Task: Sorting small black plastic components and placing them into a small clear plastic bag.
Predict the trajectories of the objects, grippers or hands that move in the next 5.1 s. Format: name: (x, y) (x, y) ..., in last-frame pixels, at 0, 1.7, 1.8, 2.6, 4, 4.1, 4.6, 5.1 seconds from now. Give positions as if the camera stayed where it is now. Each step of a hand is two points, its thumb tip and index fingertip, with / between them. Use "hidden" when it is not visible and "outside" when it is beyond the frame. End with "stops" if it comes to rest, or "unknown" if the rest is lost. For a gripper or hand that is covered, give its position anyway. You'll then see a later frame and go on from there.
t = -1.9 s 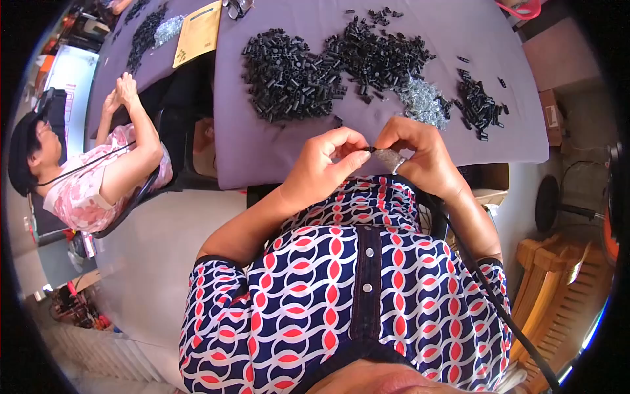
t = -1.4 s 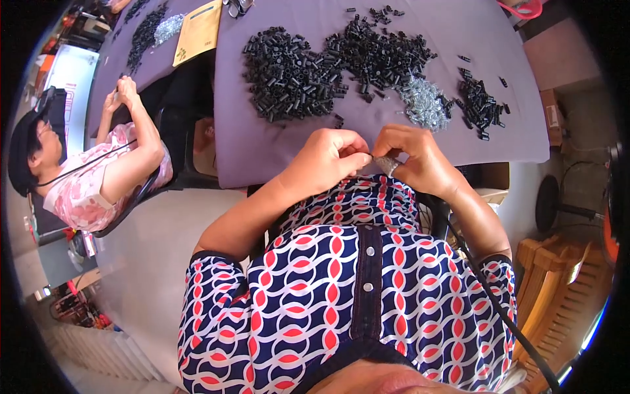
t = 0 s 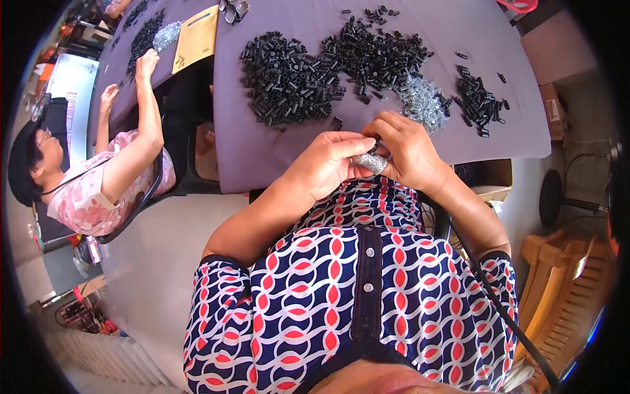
right hand: (365, 157)/(370, 133) (484, 113)/(483, 91) (483, 115)/(480, 94) (494, 111)/(488, 92) (482, 113)/(479, 97) (480, 112)/(478, 97) (483, 115)/(475, 96) (478, 112)/(474, 96)

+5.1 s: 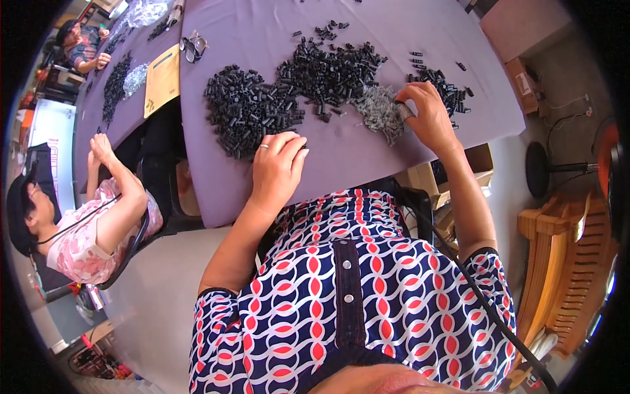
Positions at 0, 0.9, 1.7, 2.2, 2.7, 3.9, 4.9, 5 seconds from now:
pile of small silver springs: (381, 111) (381, 112) (376, 113) (368, 117) stops
pile of black plastic components: (331, 72) (331, 72) (331, 72) (331, 72) (331, 72) (302, 76) (304, 83) (304, 82)
right hand: (411, 112)/(403, 97) (404, 104)/(389, 79) (399, 108)/(385, 85) (408, 84)/(401, 68) (410, 64)/(404, 45) (319, 66)/(316, 51) (305, 77)/(305, 55) (295, 87)/(297, 60)

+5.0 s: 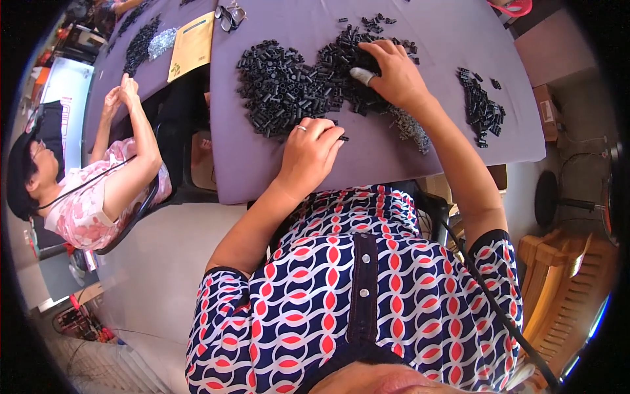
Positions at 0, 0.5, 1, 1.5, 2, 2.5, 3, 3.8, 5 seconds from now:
pile of small silver springs: (411, 128) (411, 128) (411, 128) (411, 128) (411, 119) (410, 111) (416, 107) (410, 110) (410, 110)
pile of black plastic components: (358, 67) (356, 67) (353, 65) (353, 71) (355, 80) stops
left hand: (339, 142)/(341, 132) (335, 141)/(336, 131) (330, 139)/(330, 128) (331, 139)/(332, 129) (319, 142)/(320, 125) (319, 140)/(319, 132) (345, 133)/(347, 121) (399, 141)/(403, 134) (371, 153)/(372, 143)
right hand: (360, 69)/(365, 43) (361, 93)/(354, 77) (357, 115)/(341, 94) (351, 120)/(340, 101) (376, 128)/(362, 110) (412, 158)/(403, 142) (426, 157)/(416, 133) (431, 155)/(423, 137) (422, 150)/(409, 134)

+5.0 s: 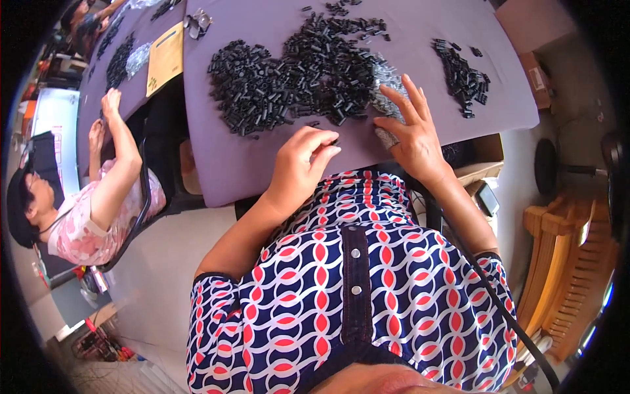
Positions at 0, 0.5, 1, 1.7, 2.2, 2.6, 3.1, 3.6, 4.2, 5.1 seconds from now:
small black plastic component: (335, 142) (313, 148) (314, 138) (324, 163) (291, 157) (265, 153) (274, 159) (301, 156) (309, 163) (341, 143)
left hand: (333, 148)/(334, 136) (308, 155)/(314, 143) (305, 138)/(311, 135) (318, 164)/(323, 162) (294, 163)/(305, 163) (264, 158)/(268, 156) (271, 164)/(274, 162) (302, 161)/(306, 159) (303, 161)/(310, 166) (333, 150)/(337, 149)
right hand: (398, 137)/(380, 120) (372, 136)/(354, 120) (348, 151)/(333, 137) (330, 169)/(328, 159) (310, 172)/(296, 159) (293, 150)/(279, 139) (293, 151)/(284, 141) (313, 155)/(305, 148) (325, 160)/(311, 157) (345, 159)/(345, 139)

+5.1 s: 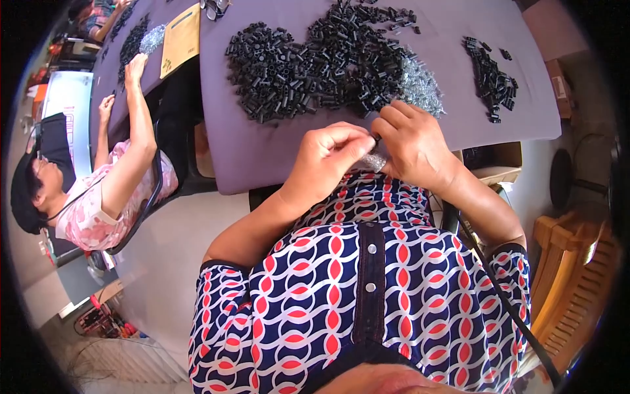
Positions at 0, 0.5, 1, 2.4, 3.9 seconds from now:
left hand: (368, 146)/(371, 145) (369, 148)/(375, 152) (329, 111)/(326, 100) (346, 123)/(347, 115) (330, 117)/(330, 110)
right hand: (378, 155)/(380, 135) (365, 159)/(377, 141) (470, 88)/(473, 63) (425, 128)/(420, 109) (419, 141)/(406, 117)

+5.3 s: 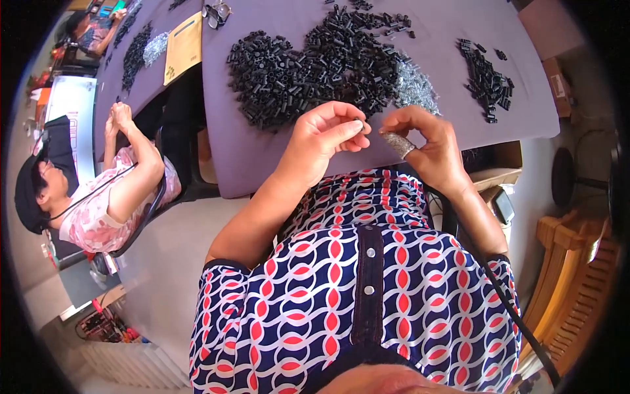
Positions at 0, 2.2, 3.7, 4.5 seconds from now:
small black plastic component: (363, 123) (279, 148) (327, 141) (332, 150)
left hand: (358, 126)/(364, 118) (274, 153)/(279, 148) (323, 146)/(329, 143) (327, 153)/(334, 152)
right hand: (400, 145)/(387, 123) (309, 141)/(300, 132) (337, 147)/(335, 138) (345, 160)/(335, 150)

